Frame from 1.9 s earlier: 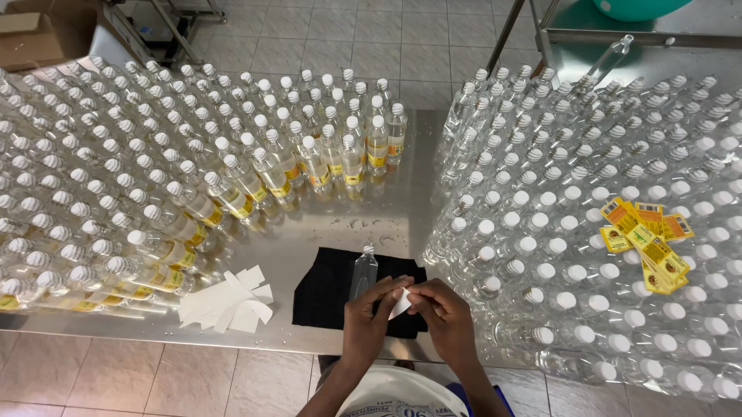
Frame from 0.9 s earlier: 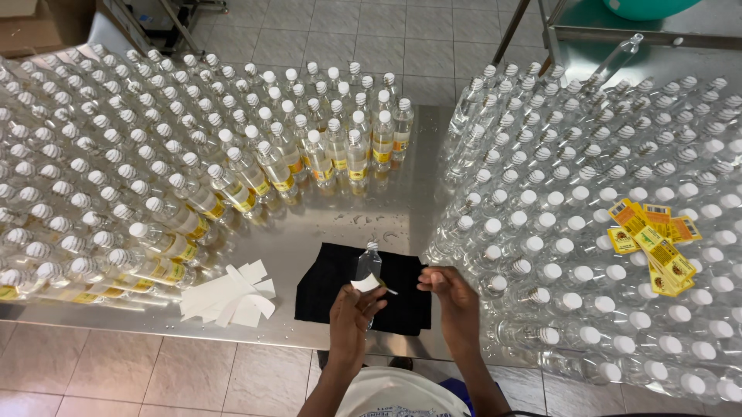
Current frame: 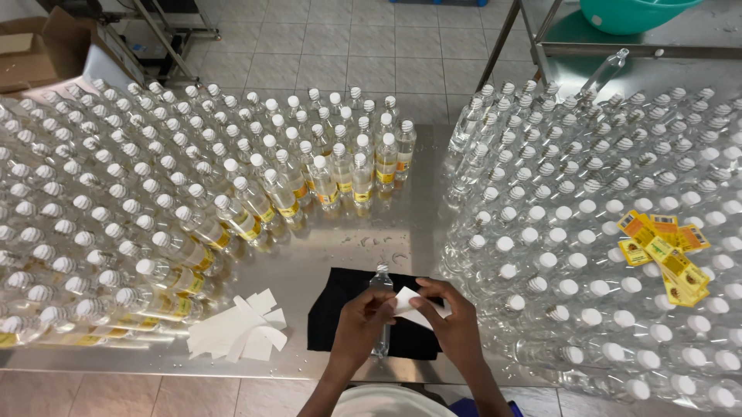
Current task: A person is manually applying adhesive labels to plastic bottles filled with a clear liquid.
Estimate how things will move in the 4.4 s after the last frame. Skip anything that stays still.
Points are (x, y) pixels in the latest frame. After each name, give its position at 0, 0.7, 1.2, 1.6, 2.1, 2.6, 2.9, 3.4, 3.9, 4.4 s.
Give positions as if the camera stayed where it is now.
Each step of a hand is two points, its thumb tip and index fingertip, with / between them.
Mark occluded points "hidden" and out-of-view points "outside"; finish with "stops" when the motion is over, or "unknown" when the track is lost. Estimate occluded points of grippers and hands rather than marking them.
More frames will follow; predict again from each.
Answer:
yellow adhesive label: (415, 306) (369, 311) (308, 302) (283, 295) (358, 299) (377, 326) (378, 327) (379, 329) (381, 331) (386, 329)
white backing paper strip: hidden (377, 302) (389, 295) (432, 289) stops
left hand: (394, 301)/(400, 301) (375, 305)/(381, 302) (260, 308)/(268, 294) (295, 309)/(294, 293) (327, 285)/(331, 278) (356, 321)/(343, 309) (353, 319)/(344, 309) (351, 324)/(343, 312) (356, 325)/(348, 315) (365, 330)/(358, 316)
right hand: (413, 301)/(416, 287) (390, 299)/(378, 299) (421, 290)/(417, 285) (445, 335)/(474, 333) (370, 333)/(372, 315) (403, 330)/(411, 333) (400, 330)/(408, 333) (402, 334)/(419, 333) (392, 337)/(421, 337) (383, 336)/(404, 332)

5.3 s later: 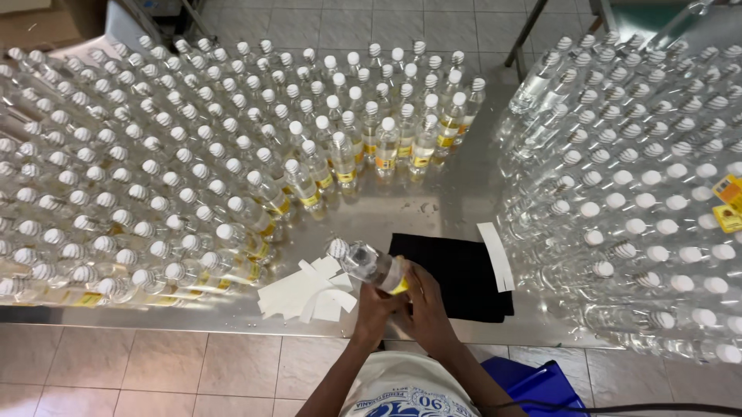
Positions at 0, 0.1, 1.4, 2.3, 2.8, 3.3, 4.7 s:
clear plastic bottle with white cap: (373, 266) (370, 273) (292, 208) stops
clear plastic bottle with white cap: hidden hidden (554, 283) (452, 266) (446, 259) stops
yellow adhesive label: (394, 280) (391, 283) (298, 215) stops
yellow adhesive label: hidden hidden outside (716, 209) (729, 209) (537, 251) (442, 286)
left hand: (413, 294)/(402, 260) (407, 297)/(387, 253) (463, 304)/(452, 269) (440, 273)/(403, 257) (396, 277)/(378, 266) (517, 258)/(510, 245) (425, 272)/(428, 266)
right hand: (394, 303)/(407, 270) (388, 305)/(392, 263) (517, 287)/(562, 288) (705, 220)/(722, 202) (726, 215)/(739, 206) (548, 274)/(544, 262) (446, 284)/(452, 257)

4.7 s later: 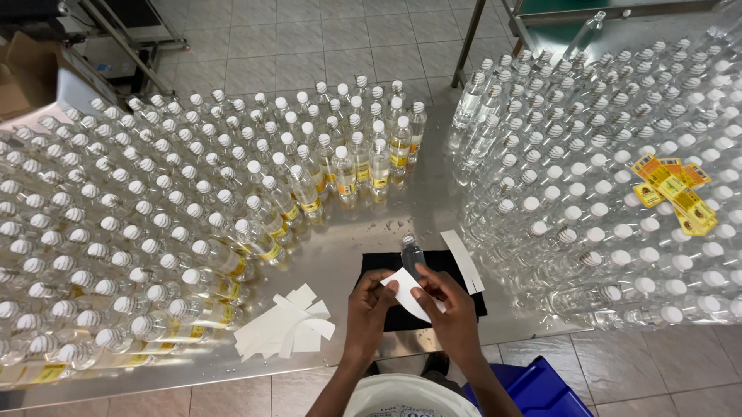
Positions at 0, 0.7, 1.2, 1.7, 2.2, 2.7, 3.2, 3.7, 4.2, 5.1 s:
yellow adhesive label: (409, 293) (406, 289) (403, 297) (420, 302) (436, 304) (439, 298) (461, 280) (428, 280) (422, 266) (429, 286)
white backing paper strip: hidden hidden hidden hidden (415, 292) (434, 309) (444, 288) (373, 289) (306, 310) (306, 310)
left hand: (394, 283)/(396, 277) (395, 289)/(392, 275) (398, 296)/(396, 284) (406, 296)/(412, 285) (411, 291)/(411, 280) (430, 284)/(418, 266) (455, 293)/(450, 273) (349, 284)/(354, 283) (405, 300)/(387, 274) (424, 295)/(419, 289)
right hand: (414, 291)/(417, 266) (399, 307)/(395, 286) (399, 307)/(395, 292) (435, 295)/(430, 291) (453, 298)/(450, 300) (445, 289)/(438, 281) (462, 283)/(451, 282) (460, 283)/(453, 283) (435, 269)/(434, 267) (437, 292)/(431, 281)

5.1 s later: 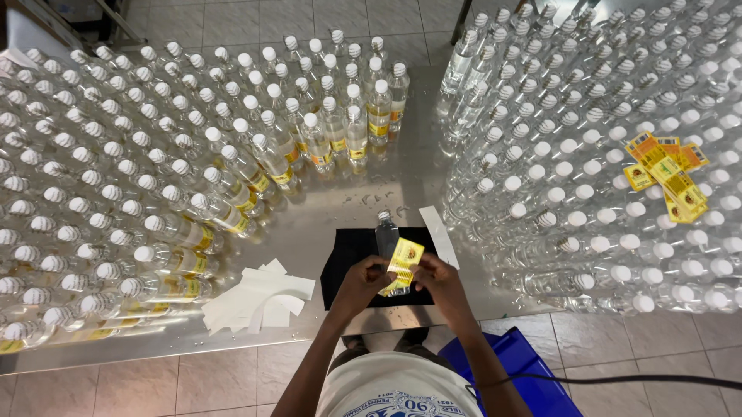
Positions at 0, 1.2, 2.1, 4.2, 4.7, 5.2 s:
left hand: (397, 273)/(394, 267) (389, 273)/(384, 283) (389, 273)/(385, 283) (306, 185)/(263, 181) unknown
right hand: (411, 270)/(407, 258) (407, 272)/(414, 271) (408, 272)/(414, 272) (470, 312)/(468, 301) (656, 220)/(666, 210) (666, 187)/(673, 183)

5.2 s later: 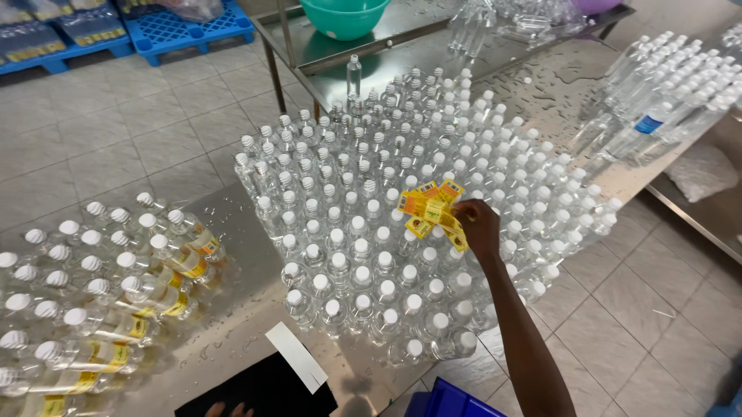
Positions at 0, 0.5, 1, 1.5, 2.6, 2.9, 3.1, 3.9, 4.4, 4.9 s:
clear plastic bottle with white cap: hidden (334, 323) (342, 310) (322, 353) outside stops
yellow adhesive label: (431, 210) (266, 363) outside outside outside outside outside outside outside outside
left hand: (228, 402)/(227, 392) (262, 367)/(260, 357) outside outside outside outside outside outside outside outside
right hand: (452, 213)/(455, 207) (327, 351)/(325, 333) (323, 316)/(357, 302) (310, 373)/(329, 356) (250, 382)/(261, 352) outside outside outside outside outside

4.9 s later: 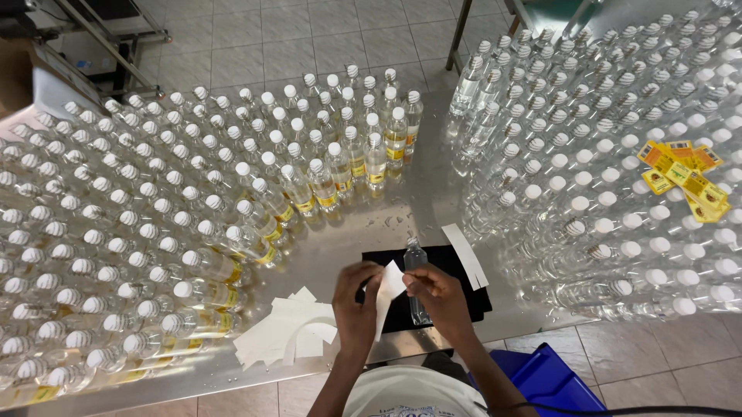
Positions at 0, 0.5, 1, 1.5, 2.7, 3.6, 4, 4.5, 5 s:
clear plastic bottle with white cap: (417, 279) (417, 279) (417, 279) (417, 279) (417, 279) (417, 279) (417, 279) (422, 281) (369, 272)
yellow adhesive label: (388, 290) (389, 304) (409, 272) (412, 268) (415, 289) (420, 302) (420, 303) (422, 300) (404, 283)
white backing paper strip: hidden (373, 282) (304, 316) (310, 315) stops
left hand: (380, 278)/(382, 271) (357, 277)/(368, 285) (263, 296)/(274, 300) (402, 290)/(388, 271) (403, 295)/(401, 293) (411, 304)/(407, 313) (410, 305)/(406, 314) (415, 307)/(406, 313) (401, 292)/(391, 272)
right hand: (405, 283)/(401, 282) (397, 287)/(391, 282) (452, 264)/(447, 261) (428, 265)/(423, 264) (424, 309)/(419, 303) (432, 305)/(436, 310) (433, 305)/(437, 310) (443, 312)/(442, 300) (397, 309)/(433, 265)

